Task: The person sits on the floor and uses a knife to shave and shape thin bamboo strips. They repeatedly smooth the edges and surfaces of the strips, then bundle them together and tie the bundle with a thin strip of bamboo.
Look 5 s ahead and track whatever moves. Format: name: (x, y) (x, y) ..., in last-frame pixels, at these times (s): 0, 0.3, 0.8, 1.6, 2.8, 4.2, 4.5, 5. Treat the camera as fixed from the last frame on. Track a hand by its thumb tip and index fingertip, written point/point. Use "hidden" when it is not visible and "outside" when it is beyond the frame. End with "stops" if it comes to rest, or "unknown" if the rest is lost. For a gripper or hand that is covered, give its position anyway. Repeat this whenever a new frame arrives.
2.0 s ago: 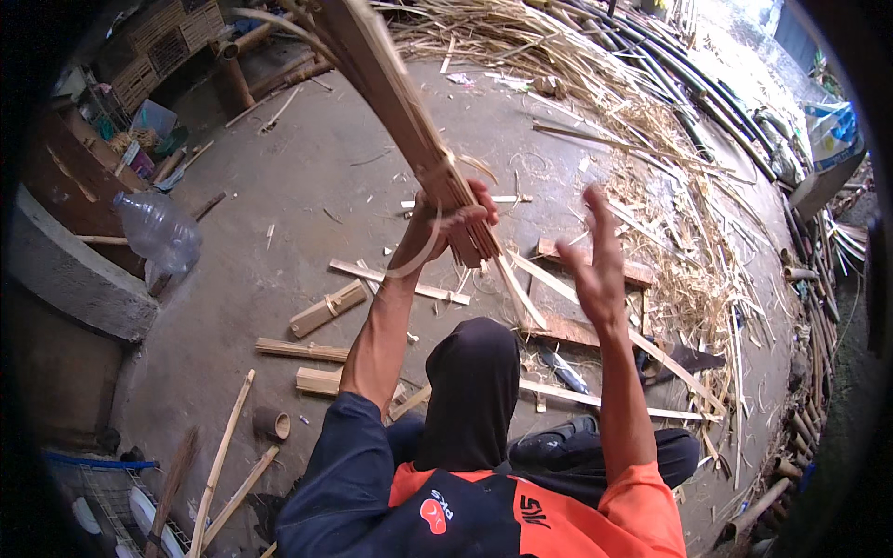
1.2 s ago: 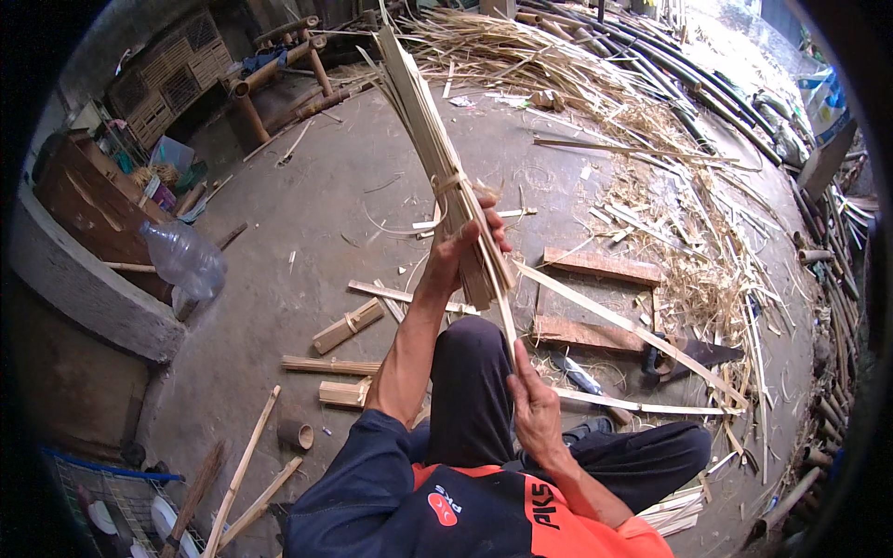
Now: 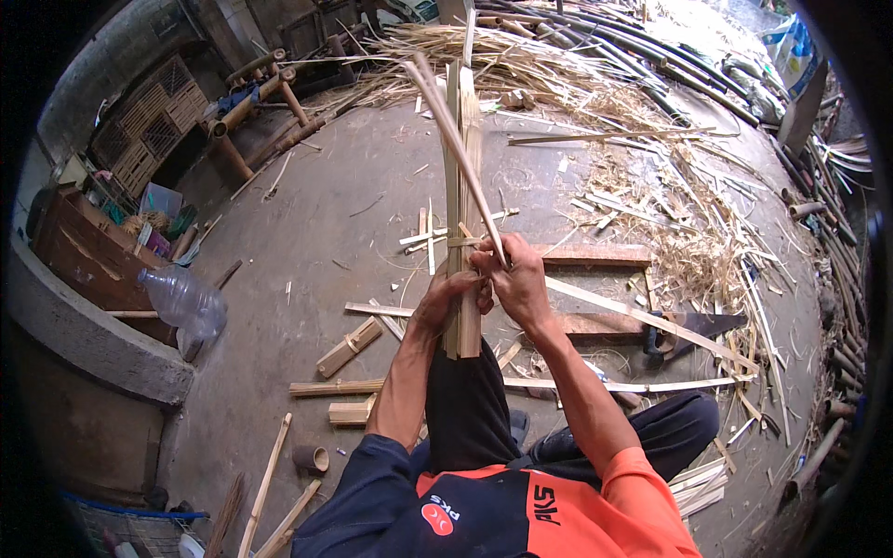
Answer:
tied bundle of long bamboo slats: (462, 206) (475, 210) (491, 219) (483, 220) (460, 204) (474, 202) (475, 199) (514, 202)
thin flat bamboo slats: (462, 160) (430, 199) (516, 196) (414, 238) (525, 282) (511, 377) (509, 374) (517, 364)
left hand: (473, 274)/(487, 265) (466, 269)/(484, 271) (475, 265)/(504, 257) (472, 257)/(493, 259) (480, 244)/(488, 225) (492, 247)/(485, 225) (489, 249)/(494, 240) (517, 264)/(517, 238)
right hand: (480, 257)/(486, 250) (491, 274)/(493, 263) (525, 243)/(526, 240) (510, 261)/(514, 258) (568, 369)/(565, 326) unknown

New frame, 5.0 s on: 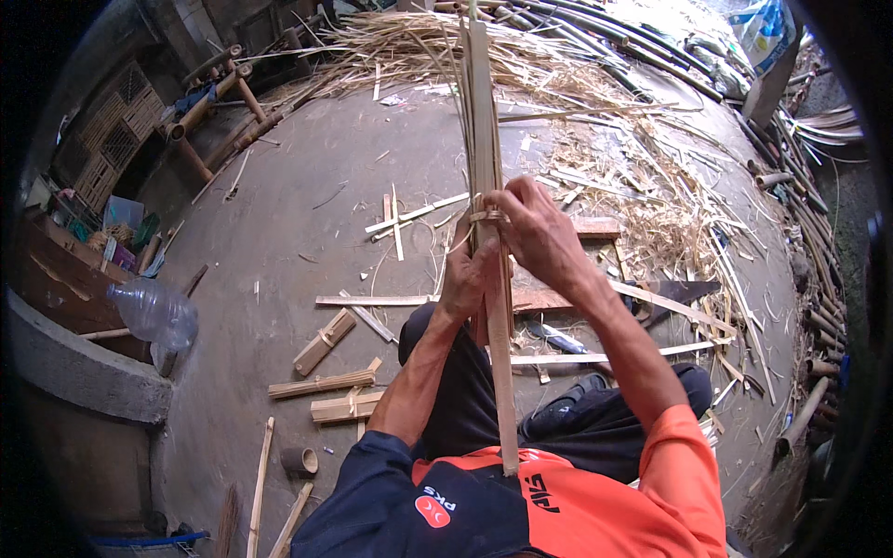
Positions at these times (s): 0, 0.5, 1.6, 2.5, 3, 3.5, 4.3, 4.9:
tied bundle of long bamboo slats: (484, 179) (509, 189) (447, 167) (475, 182) (473, 178) (480, 187) (502, 175) (518, 182)
thin flat bamboo slats: (500, 342) (511, 348) (500, 272) hidden hidden hidden hidden hidden
left hand: (491, 240)/(488, 216) (515, 240)/(512, 226) (482, 208)/(469, 196) (491, 236)/(492, 214) (500, 271)/(486, 228) (498, 237)/(513, 238) (496, 203)/(516, 222) (511, 206)/(530, 223)
right hand: (505, 230)/(500, 208) (520, 235)/(517, 215) (543, 347)/(553, 319) (524, 222)/(509, 198) (539, 230)/(534, 224) (540, 250)/(551, 249) (533, 211)/(534, 216) (538, 206)/(533, 221)

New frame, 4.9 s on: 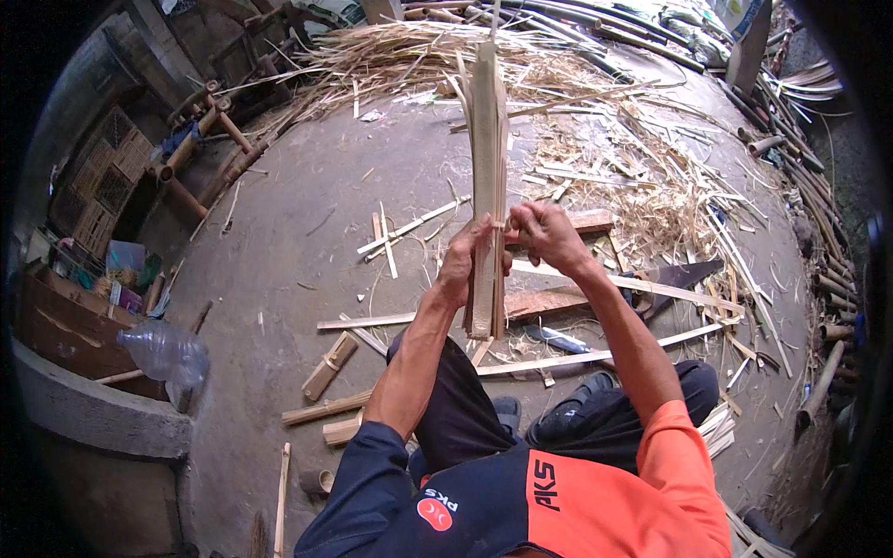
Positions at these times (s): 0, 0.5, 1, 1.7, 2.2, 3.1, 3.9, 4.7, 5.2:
tied bundle of long bamboo slats: (488, 193) (486, 207) (475, 219) (483, 208) (500, 212) (515, 221) (513, 230) (515, 215) (517, 220)
left hand: (483, 219)/(507, 232) (483, 225)/(517, 244) (461, 219)/(504, 237) (483, 227)/(513, 233) (495, 243)/(519, 253) (514, 249)/(525, 237) (499, 246)/(520, 239) (496, 252)/(514, 224) (485, 235)/(526, 257)
right hand: (513, 215)/(510, 229) (515, 247)/(513, 269) (518, 264)/(507, 246) (516, 247)/(520, 240) (513, 253)/(521, 257) (528, 258)/(537, 260) (519, 264)/(511, 247) (513, 273)/(518, 252) (513, 275)/(519, 257)

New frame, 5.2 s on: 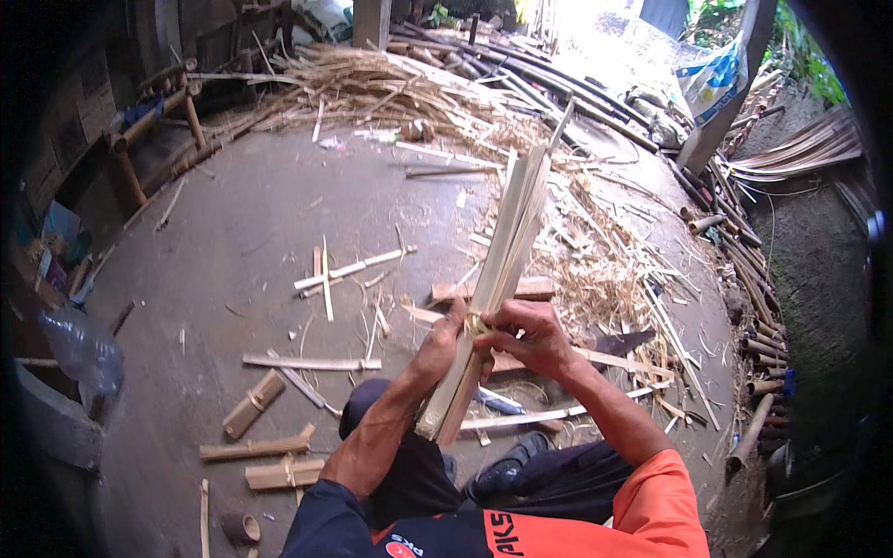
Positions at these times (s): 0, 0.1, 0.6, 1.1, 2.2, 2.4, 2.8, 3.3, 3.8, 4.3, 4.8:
tied bundle of long bamboo slats: (493, 290) (488, 288) (484, 286) (456, 279) (510, 300) (502, 301) (510, 300) (479, 277) (480, 288) (464, 287) (448, 284)
left hand: (459, 302)/(494, 327) (461, 303)/(490, 325) (453, 319)/(480, 336) (451, 319)/(465, 303) (493, 352)/(492, 291) (497, 366)/(488, 287) (487, 339)/(487, 290) (478, 326)/(449, 280) (472, 335)/(477, 288) (454, 308)/(467, 292) (445, 304)/(449, 278)
right hand: (482, 344)/(490, 327) (481, 344)/(487, 327) (474, 360)/(483, 333) (466, 343)/(473, 324) (491, 368)/(488, 339) (486, 360)/(484, 337) (501, 356)/(500, 330) (490, 323)/(496, 325) (486, 333)/(499, 332) (475, 328)/(491, 330) (470, 322)/(476, 315)

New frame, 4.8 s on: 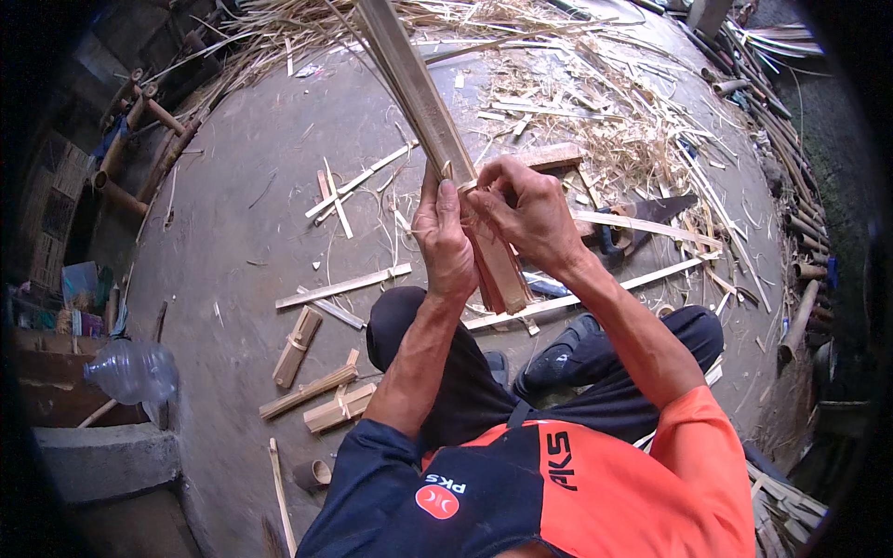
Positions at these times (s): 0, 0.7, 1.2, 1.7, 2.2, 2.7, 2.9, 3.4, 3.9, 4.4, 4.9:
tied bundle of long bamboo slats: (449, 160) (493, 162) (493, 160) (499, 137) (474, 111) (391, 185) (260, 264) (288, 416) (288, 416) hidden hidden
short flat bamboo strip: (343, 286) (343, 286) (343, 286) (343, 286) (343, 286) (343, 286) (343, 286) (343, 286) (343, 297) (322, 228) (383, 158)
long wide bamboo strip: (600, 218) (600, 218) (600, 218) (600, 218) (600, 218) (600, 218) (600, 218) (600, 218) (600, 218) (617, 190) (701, 207)
long narrow bamboo strip: (579, 297) (579, 297) (579, 297) (579, 297) (579, 297) (579, 297) (579, 297) (579, 297) (578, 289) (601, 291) (601, 291)
left hand: (447, 182)/(447, 153) (472, 192)/(487, 157) (474, 188)/(477, 152) (497, 175)/(482, 139) (432, 144)/(381, 135) (337, 167)/(356, 163) (226, 232)/(234, 238) (283, 363)/(267, 368) (343, 287)/(331, 304) (309, 221)/(315, 218) (389, 162)/(386, 152)
right hand: (481, 197)/(488, 188) (502, 235)/(521, 208) (497, 213)/(514, 199) (517, 173)/(536, 166) (521, 232)/(520, 177) (489, 284)/(466, 226) (518, 235)/(507, 178) (584, 293)/(583, 270) (580, 323)/(576, 299) (586, 209)/(591, 209) (696, 218)/(711, 216)

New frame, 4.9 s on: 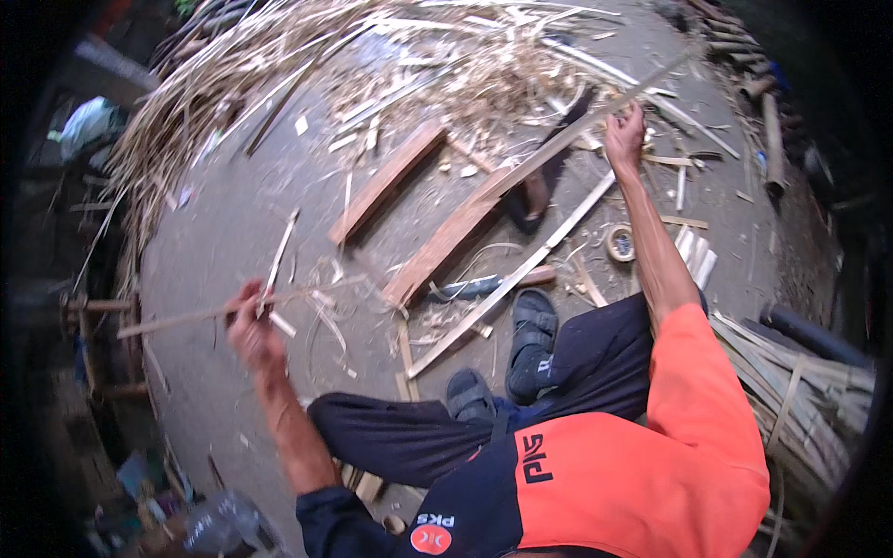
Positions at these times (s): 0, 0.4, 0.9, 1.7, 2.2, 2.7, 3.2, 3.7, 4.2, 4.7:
short flat bamboo strip: (244, 307) (324, 303) (331, 294) (324, 291) (320, 289) (325, 290) (325, 296) (326, 292) (333, 292) (340, 294)
long wide bamboo strip: (586, 120) (604, 142) stops
long narrow bamboo strip: (527, 265) (533, 257) (554, 249) (608, 160) stops
long knife with wooden handle: (484, 287) (484, 287) (484, 287) (483, 290) (372, 191) (423, 262) (374, 252) (403, 268) (423, 269) (310, 311)
left hand: (253, 304)/(245, 296) (341, 293)/(322, 285) (264, 297)/(260, 285) (230, 293)/(258, 294) (245, 284)/(273, 288) (241, 303)/(272, 311) (238, 310)/(269, 318) (233, 306)/(267, 316) (229, 329)/(252, 312) (234, 336)/(261, 326)
right hand: (595, 122)/(612, 109) (519, 279)/(517, 265) (541, 258)/(541, 256) (535, 287)/(528, 277) (423, 288)/(425, 272) (436, 302)/(446, 301) (420, 304)/(430, 295) (432, 306)/(435, 292) (448, 310)/(457, 302) (364, 347)/(373, 328)

